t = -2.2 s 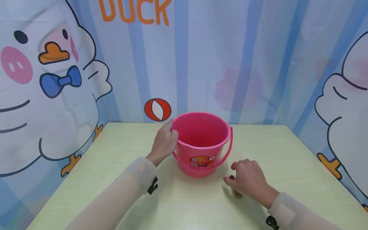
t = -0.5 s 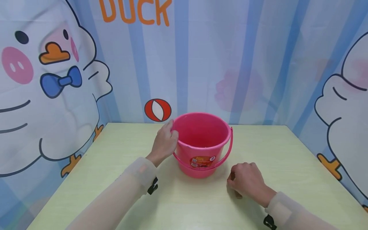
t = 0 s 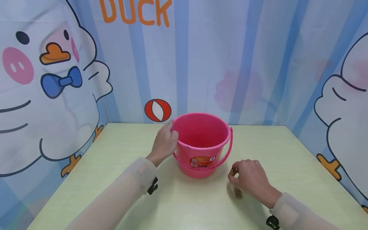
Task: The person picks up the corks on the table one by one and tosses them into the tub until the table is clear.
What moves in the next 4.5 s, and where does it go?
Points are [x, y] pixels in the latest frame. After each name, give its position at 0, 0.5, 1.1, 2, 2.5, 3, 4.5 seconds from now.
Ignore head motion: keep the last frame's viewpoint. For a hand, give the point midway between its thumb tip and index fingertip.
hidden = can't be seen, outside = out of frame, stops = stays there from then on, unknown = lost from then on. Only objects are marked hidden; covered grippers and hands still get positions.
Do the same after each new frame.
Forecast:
small brown cork: [233, 172] [234, 167] [234, 161] [235, 148] [231, 143] [227, 137] [213, 134]
right hand: [226, 172] [226, 168] [227, 162] [227, 149] [224, 143] [221, 140] [209, 138]

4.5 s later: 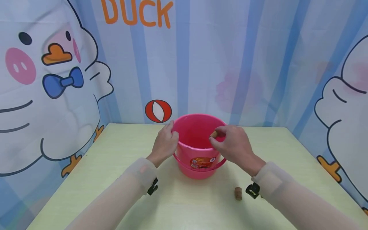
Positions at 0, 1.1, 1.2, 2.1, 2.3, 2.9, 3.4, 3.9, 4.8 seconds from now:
right hand: [209, 139] [214, 133] [214, 134] [223, 136] [225, 138] [230, 144] [229, 151] [227, 159] [227, 174]

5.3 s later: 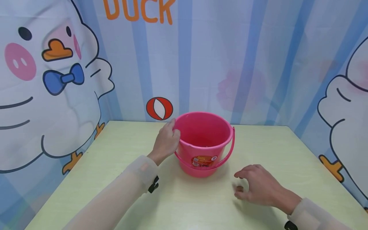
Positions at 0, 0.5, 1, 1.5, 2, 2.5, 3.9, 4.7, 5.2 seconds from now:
small brown cork: [240, 191] [240, 191] [240, 191] [241, 189] [240, 185] [239, 182] [237, 165] [236, 150] [233, 141]
right hand: [231, 180] [233, 184] [233, 187] [234, 188] [234, 183] [233, 181] [230, 166] [229, 149] [227, 139]

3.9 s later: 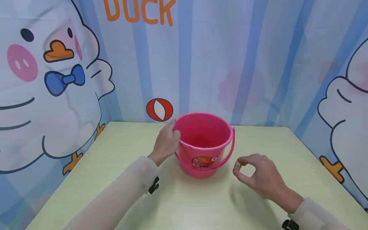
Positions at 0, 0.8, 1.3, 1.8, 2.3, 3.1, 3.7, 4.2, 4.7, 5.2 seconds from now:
small brown cork: [237, 166] [236, 151] [233, 142] [227, 135] [221, 132] [217, 133] hidden hidden hidden hidden
right hand: [231, 167] [230, 149] [227, 140] [221, 137] [216, 136] [212, 135] [215, 133] [220, 131] [227, 133] [230, 138]

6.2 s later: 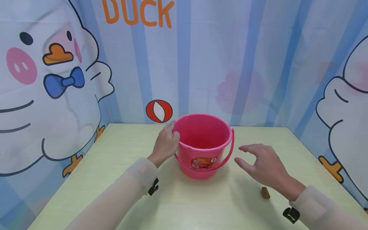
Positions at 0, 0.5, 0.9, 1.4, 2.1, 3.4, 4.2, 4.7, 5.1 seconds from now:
small brown cork: [265, 193] [265, 193] [265, 193] [265, 193] [265, 193] [264, 190] [257, 180] [253, 171] [250, 162]
right hand: [232, 151] [234, 160] [237, 166] [245, 174] [254, 183] [259, 187] [249, 180] [246, 170] [242, 161]

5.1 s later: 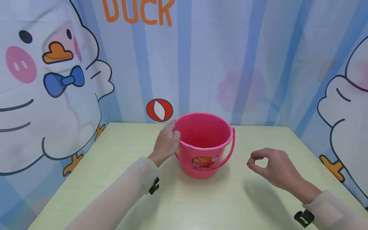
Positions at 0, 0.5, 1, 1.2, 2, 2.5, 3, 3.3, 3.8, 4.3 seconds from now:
small brown cork: [251, 161] [247, 152] [244, 144] [242, 141] [231, 134] [225, 130] [220, 128] [218, 129] hidden hidden
right hand: [243, 160] [240, 152] [237, 143] [236, 140] [225, 133] [220, 131] [216, 130] [213, 131] [211, 133] [214, 130]

